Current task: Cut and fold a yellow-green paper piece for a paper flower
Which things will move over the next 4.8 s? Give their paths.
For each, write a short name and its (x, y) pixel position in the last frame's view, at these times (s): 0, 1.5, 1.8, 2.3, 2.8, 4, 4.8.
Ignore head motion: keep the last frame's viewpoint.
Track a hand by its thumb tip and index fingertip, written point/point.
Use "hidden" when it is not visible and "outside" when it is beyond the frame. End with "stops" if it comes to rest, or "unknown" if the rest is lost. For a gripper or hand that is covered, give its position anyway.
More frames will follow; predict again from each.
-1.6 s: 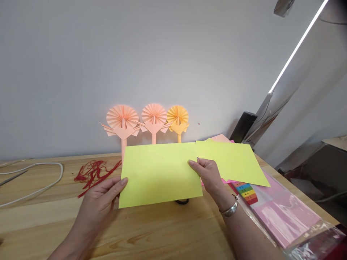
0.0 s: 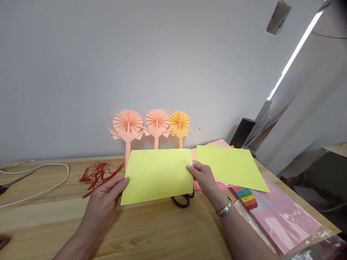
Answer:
yellow-green paper piece: (159, 176) (161, 182) (165, 183) (163, 186) (159, 181) (157, 174) (159, 174)
left hand: (128, 180)/(128, 177) (140, 194)/(136, 183) (141, 192)/(140, 178) (144, 197)/(146, 185) (142, 194)/(142, 186) (136, 183)/(136, 179) (135, 184)/(136, 179)
right hand: (187, 166)/(194, 176) (187, 171)/(186, 171) (188, 170)/(189, 169) (188, 170)/(189, 170) (185, 175)/(185, 173) (181, 175)/(184, 173) (183, 170)/(189, 173)

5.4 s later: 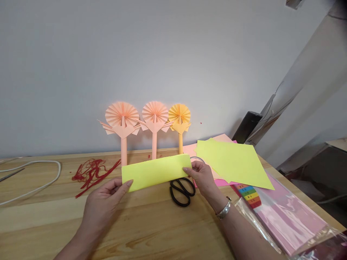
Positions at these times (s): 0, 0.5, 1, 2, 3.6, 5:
yellow-green paper piece: (157, 172) (157, 172) (156, 172) (156, 173) (157, 174) (152, 224)
left hand: (132, 182)/(131, 183) (131, 182)/(127, 188) (131, 180)/(127, 183) (130, 178)/(120, 171) (135, 179)/(125, 171) (153, 210)/(153, 214)
right hand: (183, 168)/(190, 171) (183, 169)/(190, 171) (182, 169)/(189, 171) (183, 169)/(189, 170) (186, 164)/(189, 173) (179, 181)/(183, 187)

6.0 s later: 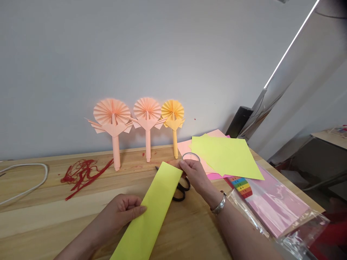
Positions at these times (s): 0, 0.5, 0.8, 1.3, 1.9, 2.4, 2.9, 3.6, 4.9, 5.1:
yellow-green paper piece: (150, 215) (154, 199) (156, 200) (156, 199) (159, 204) (153, 190) (160, 185) (156, 188) (161, 201) (162, 202)
left hand: (149, 206)/(144, 218) (150, 197)/(149, 208) (152, 199)/(149, 210) (152, 200)/(149, 211) (153, 205)/(140, 220) (149, 189)/(151, 197) (154, 185)/(157, 191) (156, 189)/(162, 189) (165, 203)/(165, 211) (165, 206)/(167, 213)
right hand: (179, 161)/(178, 171) (155, 193)/(153, 188) (157, 184)/(156, 186) (162, 178)/(161, 182) (178, 162)/(180, 168) (161, 182)/(161, 190) (161, 180)/(167, 188) (158, 185)/(157, 188) (173, 167)/(178, 174) (179, 163)/(183, 169)

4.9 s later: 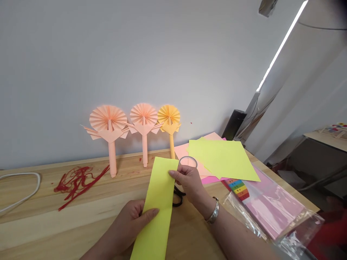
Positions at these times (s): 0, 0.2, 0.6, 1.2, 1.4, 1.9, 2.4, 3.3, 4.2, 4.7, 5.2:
yellow-green paper piece: (158, 207) (159, 208) (157, 208) (151, 197) (150, 195) (142, 187) (140, 184) (140, 184) (138, 180) (145, 182) (153, 190)
left hand: (162, 209)/(162, 217) (162, 212)/(164, 220) (161, 208)/(162, 216) (155, 199)/(155, 206) (154, 198)/(154, 204) (146, 192)/(148, 194) (144, 189)/(147, 187) (143, 189)/(148, 187) (146, 191)/(145, 189) (151, 194)/(151, 190) (156, 202)/(158, 200)
right hand: (170, 172)/(175, 179) (175, 167)/(179, 173) (168, 175)/(176, 184) (156, 197)/(167, 203) (154, 200)/(166, 205) (151, 212)/(165, 213) (154, 211)/(164, 214) (152, 212)/(165, 212) (152, 210)/(164, 216) (157, 187)/(165, 201) (157, 192)/(166, 198)

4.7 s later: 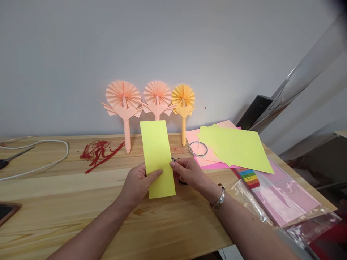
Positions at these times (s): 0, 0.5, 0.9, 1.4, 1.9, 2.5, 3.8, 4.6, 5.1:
yellow-green paper piece: (158, 158) (165, 166) (171, 180) (171, 182) (169, 174) (165, 166) (149, 150) (130, 142) (130, 143)
left hand: (163, 169)/(163, 166) (168, 177)/(169, 175) (172, 188)/(175, 187) (173, 193)/(176, 193) (169, 184)/(172, 180) (169, 178)/(171, 176) (157, 164)/(158, 161) (145, 154)/(144, 149) (145, 154)/(143, 149)
right hand: (170, 163)/(175, 177) (169, 168)/(177, 174) (183, 152)/(191, 161) (192, 144)/(194, 155) (176, 161)/(184, 169) (171, 168)/(180, 174) (166, 184)/(176, 186) (186, 166)/(188, 166) (188, 175)/(185, 172)

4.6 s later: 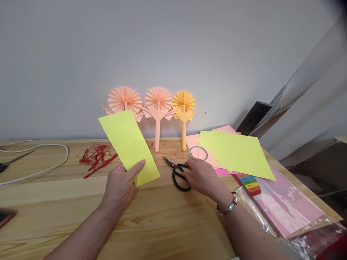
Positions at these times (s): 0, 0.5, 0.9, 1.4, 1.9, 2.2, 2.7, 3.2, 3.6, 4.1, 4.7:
yellow-green paper piece: (130, 147) (130, 148) (126, 149) (122, 151) (122, 151) (121, 150) (122, 150) (121, 149) (123, 150) stops
black scissors: (178, 171) (177, 172) (181, 169) (170, 188) (170, 189) (170, 188) (171, 188) stops
left hand: (145, 159)/(144, 154) (145, 160)/(143, 154) (140, 157)/(138, 153) (134, 155)/(134, 150) (133, 156)/(134, 150) (134, 156)/(135, 150) (133, 155)/(133, 150) (134, 156)/(134, 150) (138, 157)/(139, 154) stops
right hand: (185, 172)/(188, 172) (187, 181)/(185, 178) (171, 181)/(177, 175) (177, 188)/(171, 204) (174, 188)/(170, 206) (175, 188)/(169, 205) (176, 187)/(170, 205) (176, 187)/(170, 204) (176, 185)/(168, 204) (178, 181)/(166, 203) (177, 182)/(171, 204)

